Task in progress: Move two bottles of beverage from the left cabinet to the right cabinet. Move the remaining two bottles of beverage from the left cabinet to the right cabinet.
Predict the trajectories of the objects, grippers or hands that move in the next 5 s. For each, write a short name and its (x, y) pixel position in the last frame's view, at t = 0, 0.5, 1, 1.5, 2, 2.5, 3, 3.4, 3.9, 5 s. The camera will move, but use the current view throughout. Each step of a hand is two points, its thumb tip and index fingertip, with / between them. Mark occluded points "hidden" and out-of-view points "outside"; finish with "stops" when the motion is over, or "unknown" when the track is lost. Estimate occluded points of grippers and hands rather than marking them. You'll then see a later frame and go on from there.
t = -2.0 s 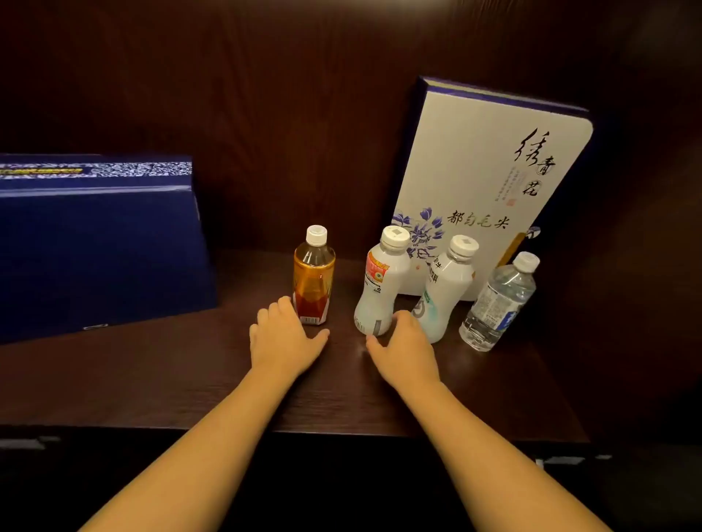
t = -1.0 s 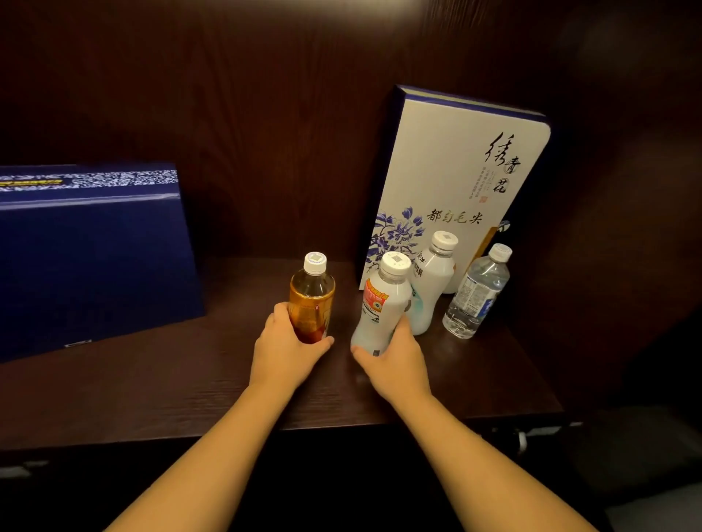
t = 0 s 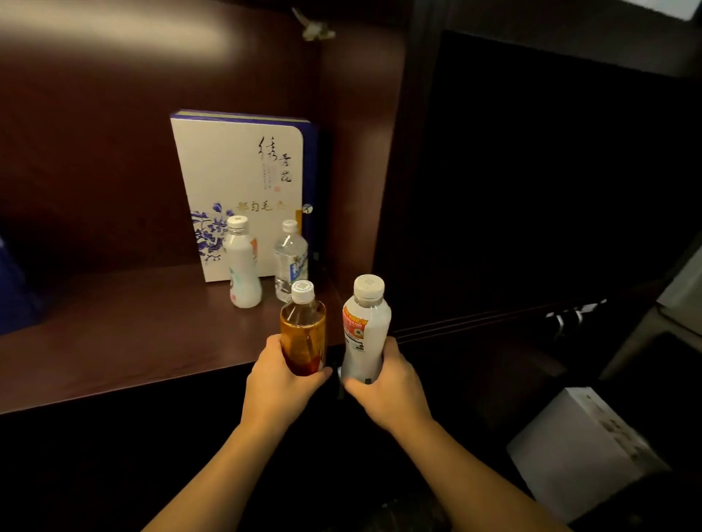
amber tea bottle: (303, 332) (422, 338) (434, 293) (423, 279) (418, 282) (416, 284) (423, 284) stops
white drink bottle: (365, 330) (482, 335) (493, 294) (467, 276) (457, 269) stops
left hand: (335, 369)/(297, 343) (452, 381)/(411, 349) (456, 326)/(423, 299) (439, 306)/(410, 287) (434, 305)/(406, 290) (432, 310)/(399, 287) (436, 309)/(411, 295) (412, 328)/(403, 330) (297, 330)/(283, 335) (262, 280)/(236, 271)
right hand: (341, 378)/(370, 341) (456, 386)/(478, 347) (467, 334)/(487, 305) (448, 313)/(464, 288) (446, 307)/(455, 284) (450, 308)/(456, 283) (461, 310)/(463, 290) (444, 322)/(448, 321) (332, 324)/(340, 325) (283, 284)/(304, 265)

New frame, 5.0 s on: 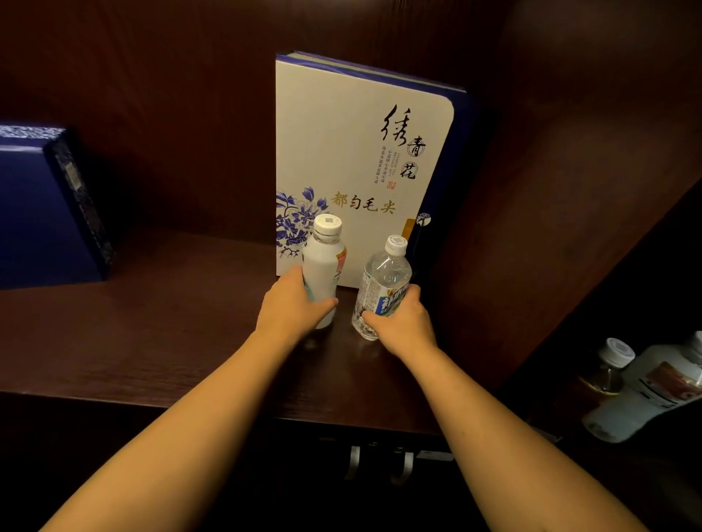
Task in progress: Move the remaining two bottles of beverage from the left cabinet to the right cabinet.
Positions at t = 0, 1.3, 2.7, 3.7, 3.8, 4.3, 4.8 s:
white drink bottle: (322, 270) (483, 507) outside outside stops
clear bottle with blue label: (383, 287) (574, 513) outside outside outside stops
left hand: (339, 301)/(311, 278) outside/(452, 487) outside outside/(674, 383) outside/(673, 384) outside/(685, 456) outside
right hand: (363, 314)/(397, 293) outside/(585, 507) outside outside outside outside outside

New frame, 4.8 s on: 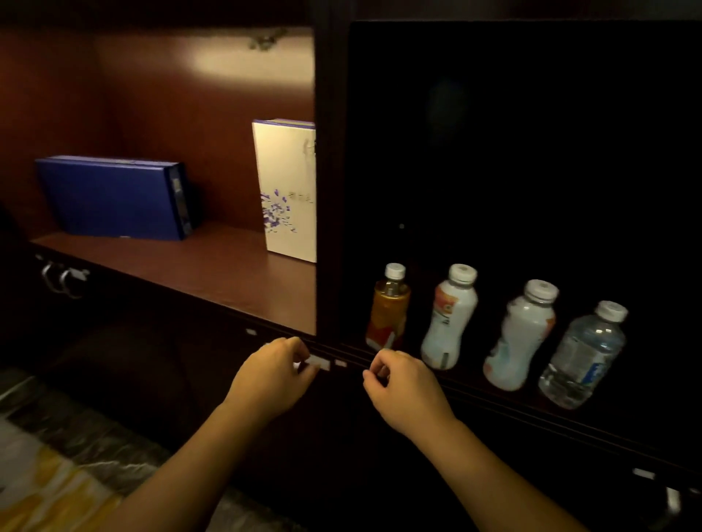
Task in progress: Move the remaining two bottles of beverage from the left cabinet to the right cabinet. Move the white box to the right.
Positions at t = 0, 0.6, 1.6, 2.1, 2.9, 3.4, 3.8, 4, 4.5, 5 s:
white tea gift box with blue flowers: (288, 191) (288, 191) (316, 206) (320, 208) (304, 209) (293, 209) (286, 209) (283, 210) (275, 211) (275, 209)
left hand: (320, 363)/(309, 358) (182, 297)/(175, 292) (277, 257)/(265, 244) (281, 255)/(272, 241) (264, 265)/(253, 248) (250, 272)/(240, 255) (238, 279)/(229, 260) (232, 282)/(224, 261) (215, 291)/(210, 266) (210, 293)/(208, 268)
right hand: (364, 371)/(374, 378) (216, 303)/(222, 308) (321, 264)/(348, 258) (324, 263)/(356, 256) (314, 274)/(342, 265) (305, 281)/(332, 272) (296, 290)/(324, 281) (292, 294)/(321, 285) (281, 304)/(310, 294) (275, 306)/(307, 295)

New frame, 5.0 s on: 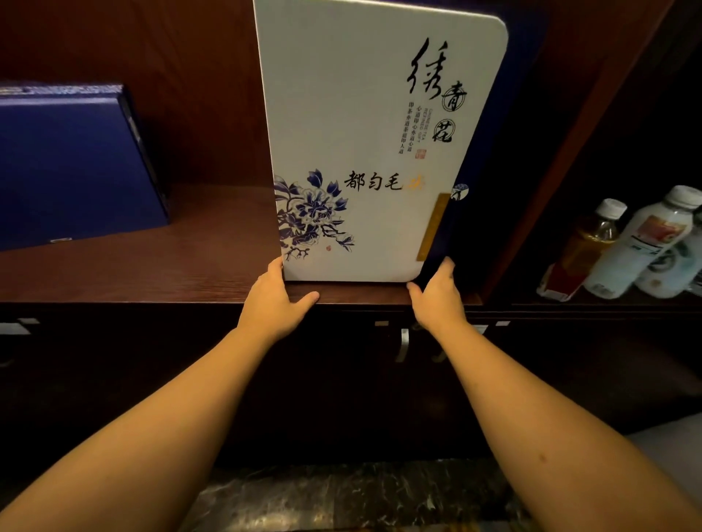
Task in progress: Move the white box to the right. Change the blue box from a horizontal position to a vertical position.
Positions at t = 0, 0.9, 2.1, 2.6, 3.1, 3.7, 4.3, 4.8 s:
dark blue gift box: (75, 167) (75, 167) (96, 208) (127, 202) (142, 231) (113, 230) (114, 219) (102, 219)
left hand: (317, 293)/(282, 257) (2, 303)/outside outside outside outside (5, 127)/(33, 81) outside/(14, 87) outside
right hand: (411, 283)/(445, 258) (102, 263)/(117, 260) outside/(20, 78) outside/(61, 83) outside/(37, 102) outside (2, 148)/(47, 80) outside/(63, 89)

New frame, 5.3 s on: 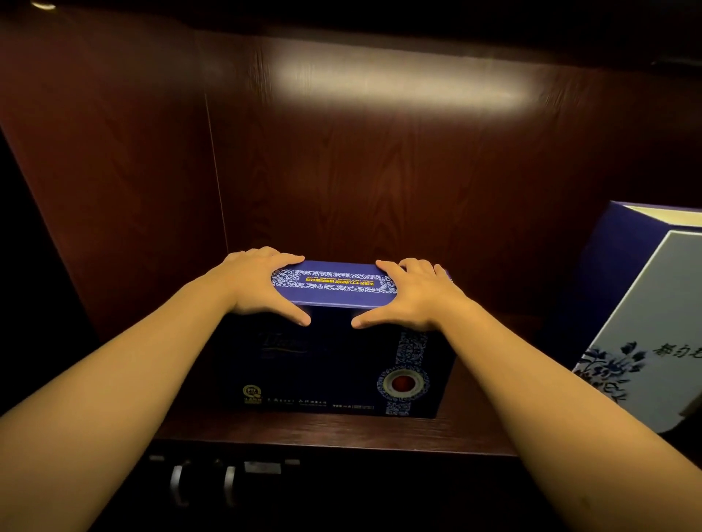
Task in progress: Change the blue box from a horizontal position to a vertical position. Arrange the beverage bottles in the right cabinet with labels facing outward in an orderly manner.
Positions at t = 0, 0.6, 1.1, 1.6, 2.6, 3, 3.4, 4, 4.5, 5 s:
dark blue gift box: (335, 349) (337, 346) (323, 338) stops
left hand: (311, 318)/(303, 256) (311, 316)/(302, 258) (357, 347)/(348, 310) outside outside outside outside outside outside outside
right hand: (356, 317)/(379, 259) (354, 317)/(377, 262) (422, 336)/(426, 309) outside outside outside outside outside outside outside

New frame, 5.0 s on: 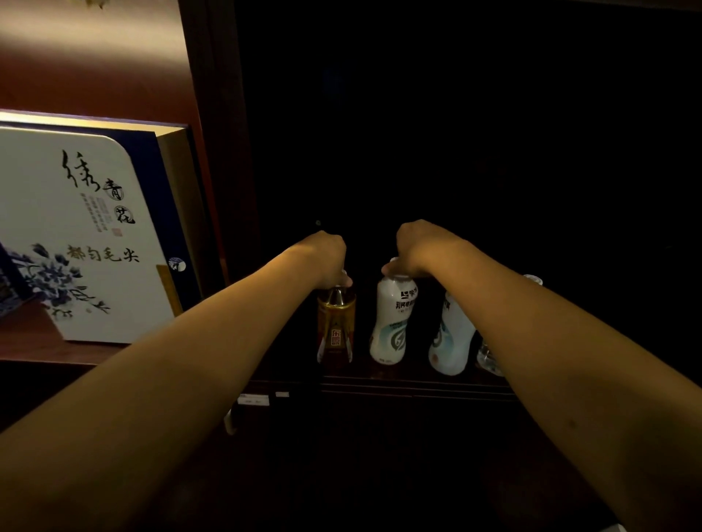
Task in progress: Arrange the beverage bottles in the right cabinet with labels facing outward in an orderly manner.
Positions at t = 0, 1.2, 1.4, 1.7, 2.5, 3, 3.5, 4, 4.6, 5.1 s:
amber tea bottle: (337, 322) (386, 341) stops
white drink bottle: (394, 315) (412, 328) stops
white drink bottle: (452, 335) (452, 335) (452, 335) (459, 324) (460, 323) (465, 323) (466, 323) (465, 322) (466, 325) (447, 315)
clear bottle with blue label: (490, 358) (490, 358) (490, 358) (518, 329) (533, 330) (536, 331) (538, 332) (534, 331) (537, 333) (520, 327)
left hand: (347, 276)/(336, 268) (437, 232)/(429, 207) (476, 262)/(491, 239) (474, 275)/(489, 267) (484, 281)/(485, 264) (494, 280)/(479, 266) (496, 278)/(475, 269) (496, 275)/(471, 260) (497, 283)/(473, 256) (478, 364)/(426, 320)
right hand: (382, 265)/(402, 251) (486, 239)/(492, 244) (515, 272)/(515, 266) (524, 286)/(512, 274) (533, 286)/(532, 280) (534, 285)/(532, 278) (537, 285)/(535, 276) (535, 286)/(533, 280) (533, 295)/(539, 269) (507, 357)/(524, 327)

